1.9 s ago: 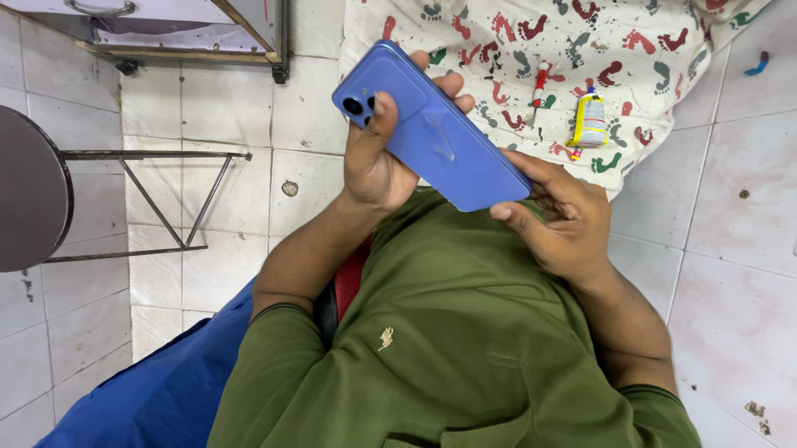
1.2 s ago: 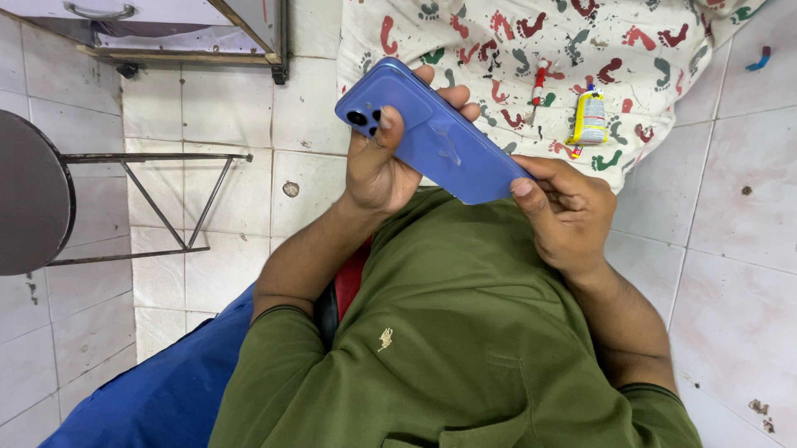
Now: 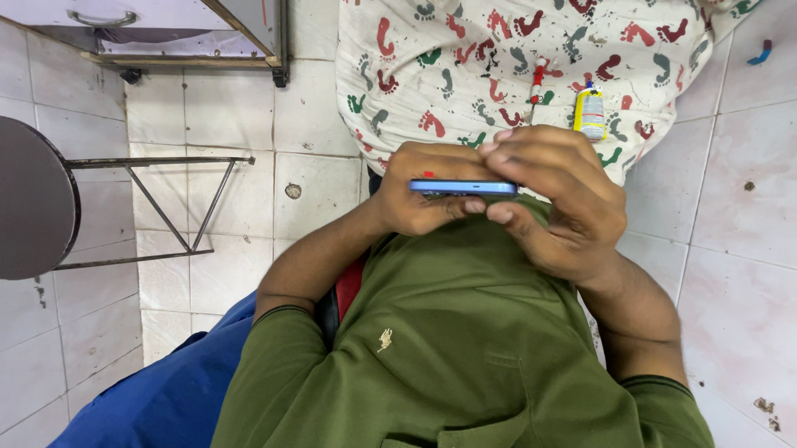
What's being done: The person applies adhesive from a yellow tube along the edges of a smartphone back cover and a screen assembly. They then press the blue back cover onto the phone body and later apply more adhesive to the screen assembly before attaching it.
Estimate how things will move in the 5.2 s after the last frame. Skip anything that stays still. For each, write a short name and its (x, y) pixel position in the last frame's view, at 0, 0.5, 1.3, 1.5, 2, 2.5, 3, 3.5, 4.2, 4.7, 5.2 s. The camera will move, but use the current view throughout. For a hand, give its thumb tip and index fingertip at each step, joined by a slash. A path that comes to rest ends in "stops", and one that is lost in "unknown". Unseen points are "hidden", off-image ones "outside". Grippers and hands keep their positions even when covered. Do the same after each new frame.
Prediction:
blue smartphone: (463, 188) (492, 194) (496, 189) (523, 161) (521, 167) (508, 169) (511, 166) (506, 171) (509, 184) (519, 189) (518, 181)
left hand: (484, 216)/(494, 182) (500, 204)/(506, 175) (490, 185)/(503, 164) (480, 166)/(491, 144) (470, 169)/(483, 147) (480, 172)/(492, 150) (461, 154)/(473, 137) (461, 153)/(474, 136) (483, 199)/(491, 172) (492, 229)/(495, 203) (498, 232)/(501, 209)
right hand: (485, 209)/(500, 162) (521, 204)/(532, 182) (491, 197)/(513, 172) (551, 165)/(577, 150) (556, 171)/(574, 161) (514, 168)/(534, 165) (539, 172)/(561, 166) (531, 172)/(556, 165) (534, 176)/(549, 166) (521, 223)/(571, 220) (557, 210)/(575, 232)

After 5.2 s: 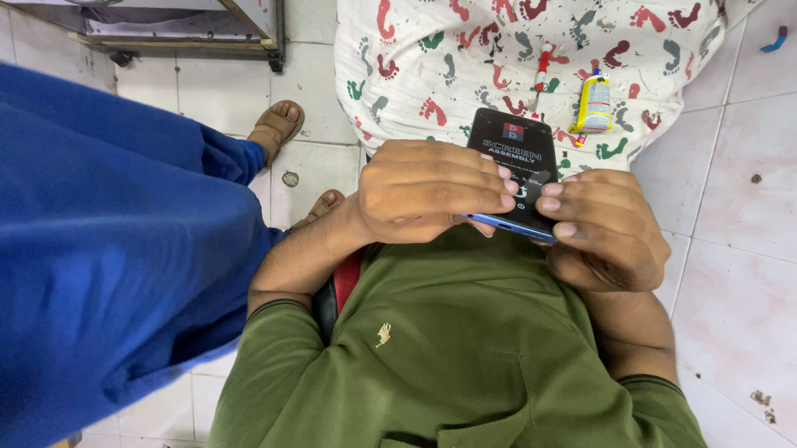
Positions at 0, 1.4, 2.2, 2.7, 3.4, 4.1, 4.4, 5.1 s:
blue smartphone: (518, 172) (528, 183) (532, 182) (544, 173) (522, 169) (516, 176) (520, 172) (517, 146)
left hand: (497, 224)/(502, 201) (482, 178)/(502, 158) (489, 178)/(508, 155) (476, 158)/(506, 141) (492, 152)/(497, 145) (499, 168)/(492, 152) (513, 182)/(506, 152) (497, 152)/(494, 130)
right hand: (556, 203)/(575, 225) (564, 178)/(553, 160) (532, 184)/(553, 164) (560, 180)/(580, 157) (520, 164)/(538, 153) (501, 182)/(528, 156) (517, 175)/(539, 160) (521, 154)/(527, 129)

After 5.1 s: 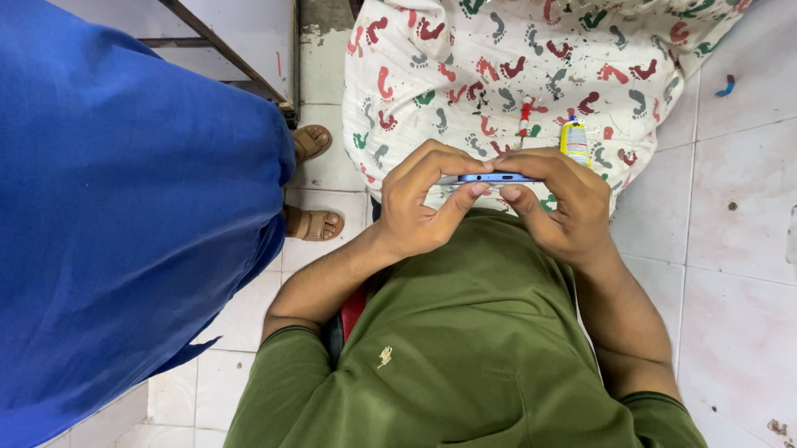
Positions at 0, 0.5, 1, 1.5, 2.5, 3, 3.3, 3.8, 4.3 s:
blue smartphone: (498, 179) (504, 176) (512, 162) (529, 162) (459, 148) (475, 172) (483, 186) stops
left hand: (481, 184)/(477, 166) (471, 172)/(485, 156) (462, 161)/(477, 138) (469, 163)/(489, 133) (397, 87)/(505, 108) (404, 126)/(510, 133) (437, 146)/(521, 157) (433, 151)/(512, 169) (439, 158)/(500, 170)
right hand: (503, 186)/(506, 165) (514, 180)/(525, 149) (519, 174)/(527, 152) (524, 170)/(533, 148) (546, 135)/(553, 111) (536, 161)/(553, 130) (513, 152)/(528, 130) (509, 161)/(534, 142) (505, 170)/(508, 152)

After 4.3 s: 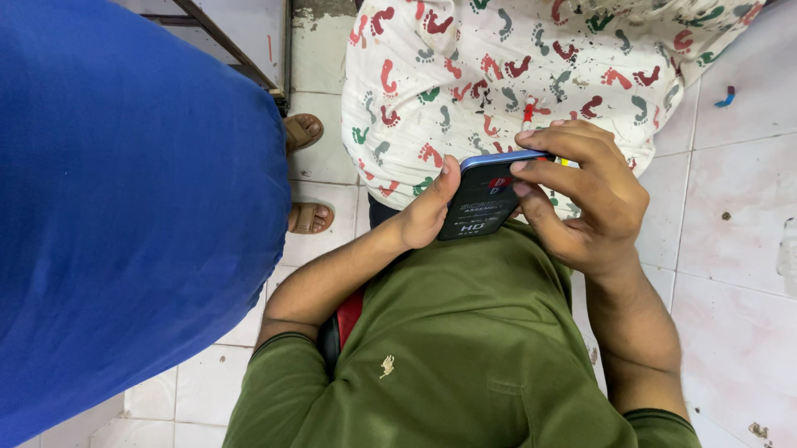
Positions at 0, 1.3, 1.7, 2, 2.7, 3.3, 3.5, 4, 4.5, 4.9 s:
blue smartphone: (486, 197) (489, 185) (474, 183) (433, 163) (402, 141) (406, 144) (404, 147) (472, 200) (480, 207) (482, 204)
yellow glue tube: (568, 161) (568, 161) (568, 161) (568, 161) (652, 141) (698, 150) (713, 155) (628, 224) (587, 206) (584, 200)
left hand: (443, 163)/(504, 176) (448, 173)/(513, 164) (433, 180)/(507, 156) (350, 106)/(475, 139) (293, 104)/(436, 115) (304, 108)/(437, 120) (304, 106)/(441, 123) (382, 159)/(522, 166) (396, 169)/(515, 166) (403, 167)/(520, 154)
right hand: (517, 184)/(524, 166) (512, 202)/(529, 175) (500, 220)/(507, 177) (596, 8)/outside (624, 164)/(629, 150) (671, 143)/(675, 138) (684, 159)/(699, 153) (617, 227)/(669, 222) (556, 213)/(577, 162) (564, 204)/(609, 177)

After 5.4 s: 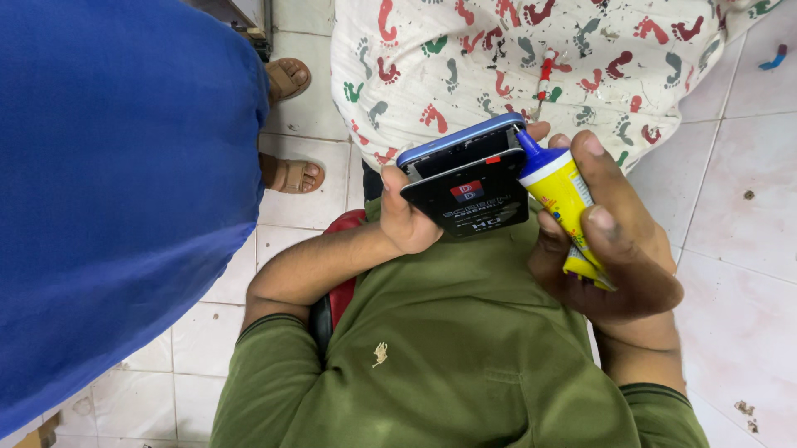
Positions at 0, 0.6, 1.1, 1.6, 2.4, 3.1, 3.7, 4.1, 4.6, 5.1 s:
blue smartphone: (468, 180) (465, 181) (450, 177) (436, 177) (410, 157) (405, 169) (403, 167) (402, 162) (395, 163) (395, 154)
yellow glue tube: (565, 205) (561, 209) (545, 216) (532, 225) (555, 240) (533, 227) (533, 228) (535, 224) (535, 222) (553, 213)
left hand: (379, 174)/(516, 126) (375, 178)/(506, 132) (353, 184)/(509, 128) (330, 184)/(497, 117) (275, 184)/(448, 123) (280, 197)/(459, 131) (278, 188)/(464, 118) (276, 184)/(463, 103) (269, 187)/(438, 113) (266, 169)/(424, 93)
right hand: (550, 203)/(588, 206) (545, 214)/(582, 209) (536, 220)/(546, 221) (520, 231)/(550, 228) (596, 244)/(562, 181) (529, 233)/(549, 221) (520, 232)/(547, 217) (521, 228)/(561, 221) (512, 222)/(561, 214) (512, 209)/(566, 200)

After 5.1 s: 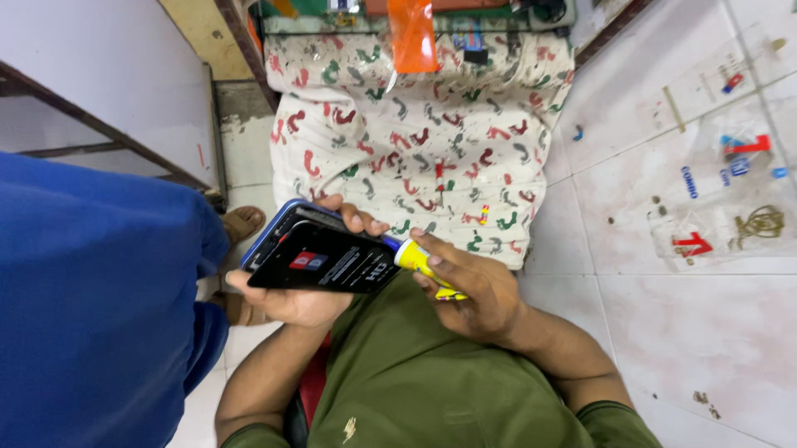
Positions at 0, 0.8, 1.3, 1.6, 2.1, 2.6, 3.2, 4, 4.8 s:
blue smartphone: (324, 251) (315, 251) (310, 251) (309, 250) (301, 247) (294, 239) (358, 195) stops
yellow glue tube: (423, 265) (442, 275) (441, 269) (440, 269) (437, 267) (444, 239) (397, 256) (348, 242) (352, 243)
left hand: (226, 283)/(336, 206) (210, 281)/(330, 211) (197, 288)/(324, 212) (191, 290)/(322, 211) (185, 297)/(308, 208) (174, 289)/(287, 192) (297, 178)/(344, 160) (293, 205)/(362, 176) (294, 204)/(365, 168)
right hand: (419, 272)/(437, 256) (434, 281)/(458, 264) (433, 273)/(457, 259) (432, 273)/(455, 259) (430, 273)/(450, 260) (443, 248)/(456, 234) (390, 265)/(389, 240) (365, 250)/(338, 229) (357, 247)/(346, 229)

